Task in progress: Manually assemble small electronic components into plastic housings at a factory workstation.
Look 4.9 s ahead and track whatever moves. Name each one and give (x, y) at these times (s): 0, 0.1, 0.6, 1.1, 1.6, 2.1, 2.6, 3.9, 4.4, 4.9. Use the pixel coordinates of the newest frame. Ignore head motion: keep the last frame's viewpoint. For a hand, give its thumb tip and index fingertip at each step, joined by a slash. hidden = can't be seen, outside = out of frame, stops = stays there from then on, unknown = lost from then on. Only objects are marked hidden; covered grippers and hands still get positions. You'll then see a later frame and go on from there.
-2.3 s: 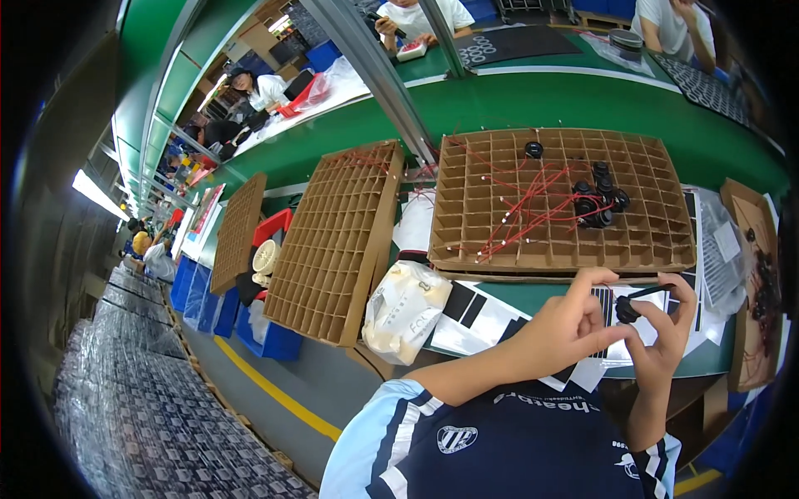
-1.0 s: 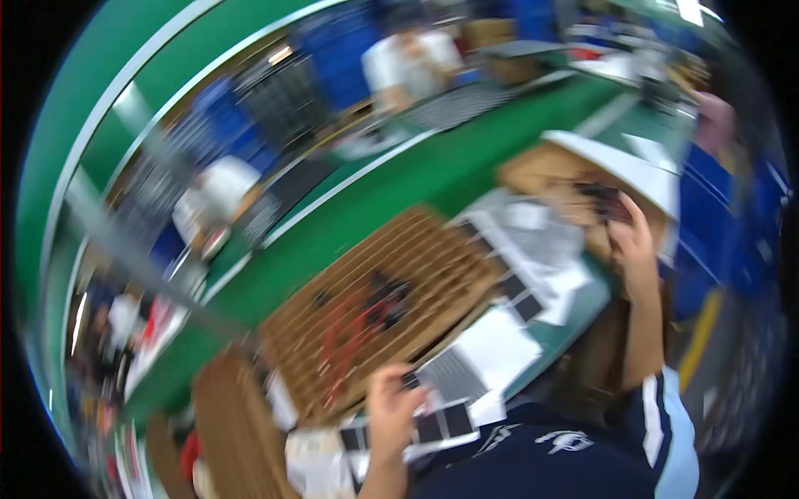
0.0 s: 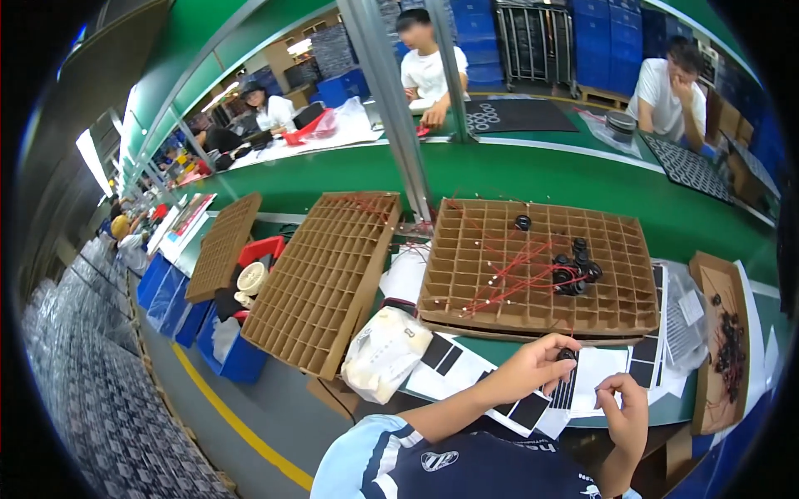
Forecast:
small round black speaker with red wire: (566, 357) (569, 358) (564, 366) (567, 369) (574, 367) (574, 362) (563, 376) (570, 381) (564, 373) (564, 373)
left hand: (572, 363)/(579, 348) (575, 366)/(582, 349) (570, 370)/(567, 361) (571, 369)/(565, 368) (579, 366)/(571, 366) (577, 362)/(571, 359) (569, 383)/(561, 370) (563, 357)/(574, 374) (561, 355)/(564, 357) (566, 365)/(559, 361)
right hand: (602, 394)/(603, 392) (600, 398)/(601, 396) (593, 390)/(596, 389) (579, 386)/(582, 383) (586, 380)/(589, 380) (582, 376)/(587, 376) (572, 389)/(583, 382) (579, 390)/(583, 391) (567, 390)/(577, 390) (573, 387)/(576, 391)

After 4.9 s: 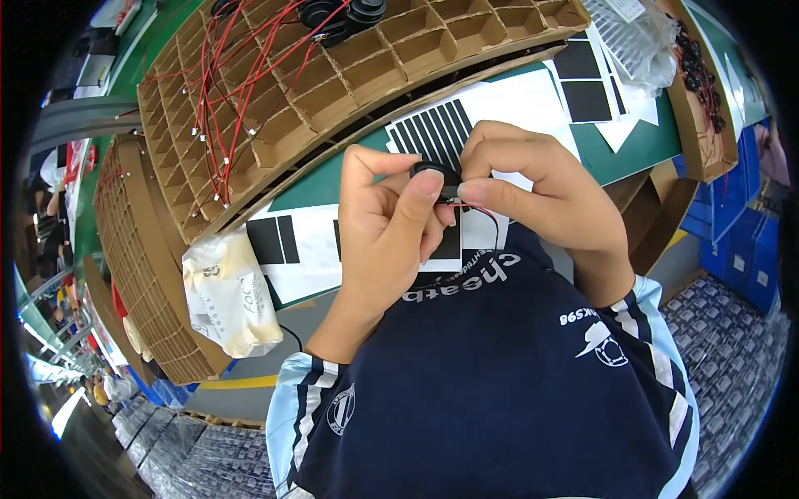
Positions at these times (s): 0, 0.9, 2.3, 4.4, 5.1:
small round black speaker with red wire: (436, 181) (446, 184) (451, 234) (463, 154) (476, 146)
thin black foam adhesive strip: (459, 190) (487, 191) (481, 216) hidden hidden
left hand: (425, 171)/(412, 161) (431, 174)/(426, 163) (387, 207)/(437, 194) (463, 161)/(450, 144) (483, 163)/(470, 127)
right hand: (472, 200)/(484, 196) (477, 206)/(494, 198) (480, 223)/(475, 207) (478, 113)/(446, 139) (483, 97)/(451, 121)

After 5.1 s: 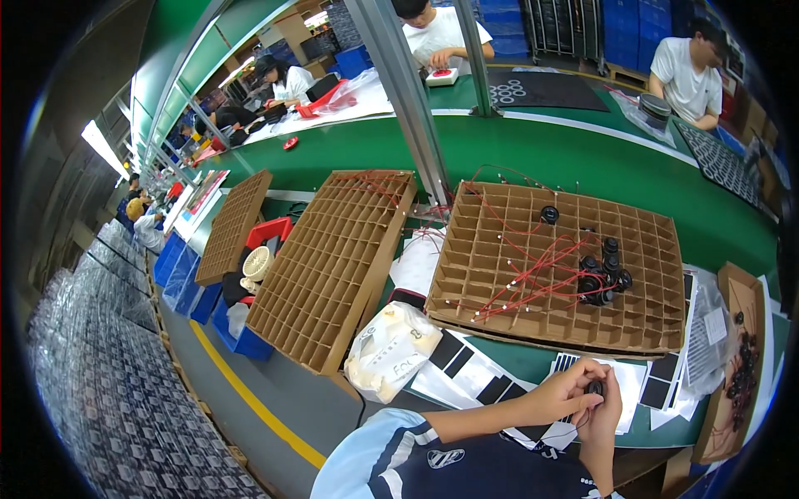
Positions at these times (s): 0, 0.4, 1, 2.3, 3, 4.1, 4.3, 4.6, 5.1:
small round black speaker with red wire: (594, 389) (597, 400) (586, 388) (586, 387) (563, 389) (484, 370) (489, 373) (488, 372) (516, 380)
small black adhesive piece: hidden hidden hidden hidden hidden hidden hidden (499, 366) (524, 374)
left hand: (594, 398)/(599, 379) (597, 412)/(603, 379) (580, 373)/(585, 368) (583, 379)/(584, 374) (566, 378)/(569, 373) (475, 367)/(489, 356) (482, 369)/(493, 360) (480, 362)/(492, 358) (506, 369)/(519, 366)
right hand: (612, 368)/(592, 371) (612, 378)/(595, 382) (586, 399)/(590, 370) (570, 405)/(605, 367) (554, 407)/(597, 362) (503, 379)/(503, 373) (503, 379)/(504, 374) (508, 377)/(511, 375) (528, 384)/(525, 385)

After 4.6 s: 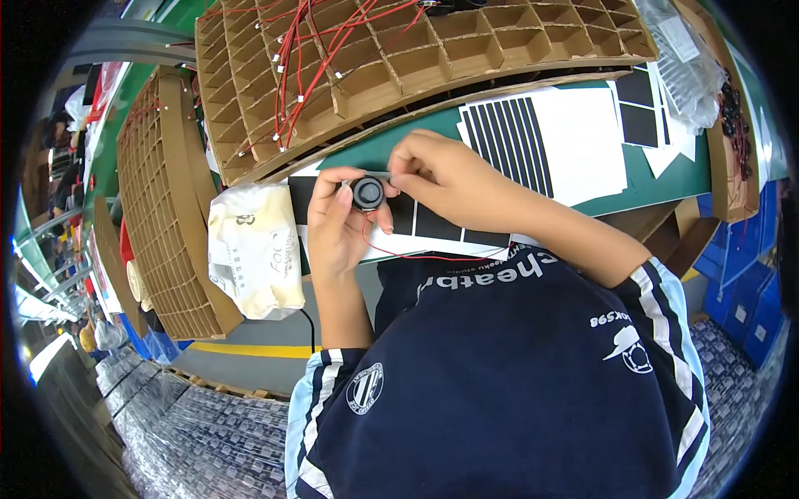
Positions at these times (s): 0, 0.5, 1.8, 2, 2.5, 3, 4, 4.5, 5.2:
small round black speaker with red wire: (367, 193) (403, 186) (555, 125) (593, 103) hidden hidden hidden hidden hidden
small round black speaker with red wire: hidden hidden hidden hidden hidden (502, 84) (505, 167) (511, 159) (524, 206)
thin black foam adhesive strip: hidden hidden hidden hidden hidden (541, 149) (540, 150) (681, 192) (557, 207)
small black adhesive piece: (380, 175) (408, 171) hidden hidden hidden hidden hidden hidden hidden
left hand: (344, 188)/(361, 170) (372, 183)/(398, 161) (553, 163)/(528, 106) (600, 123)/(567, 70) outside (548, 135)/(522, 40) (521, 181)/(498, 154) (519, 183)/(510, 141) (520, 178)/(514, 142)
right hand: (404, 181)/(406, 176) (426, 183)/(425, 186) (621, 239)/(599, 207) (646, 232)/(628, 227) (743, 168)/(747, 162) (550, 126)/(547, 103) (545, 125)/(549, 107) (689, 166)/(685, 138) (569, 194)/(565, 192)

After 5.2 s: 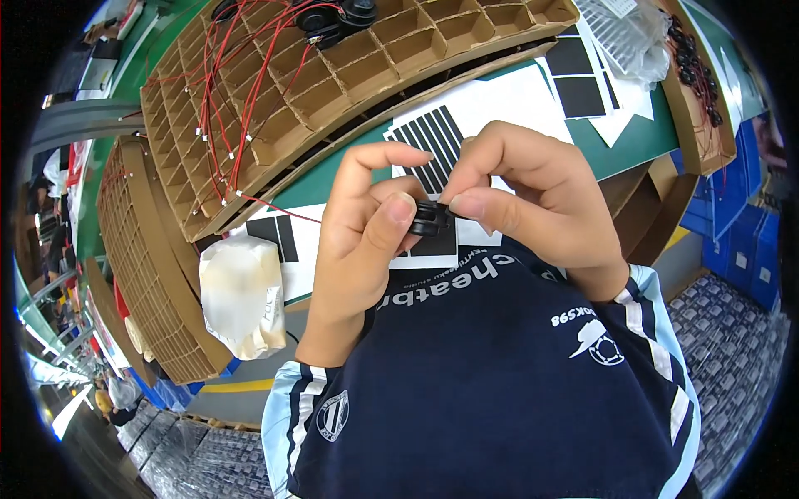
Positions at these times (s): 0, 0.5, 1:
small round black speaker with red wire: (428, 218) (431, 214) (398, 201)
thin black foam adhesive strip: (459, 213) (440, 202) (431, 201)
left hand: (407, 195)/(414, 155) (426, 203)/(403, 138) (352, 183)/(316, 130)
right hand: (463, 198)/(465, 195) (451, 202)/(438, 138) (428, 227)/(429, 193)

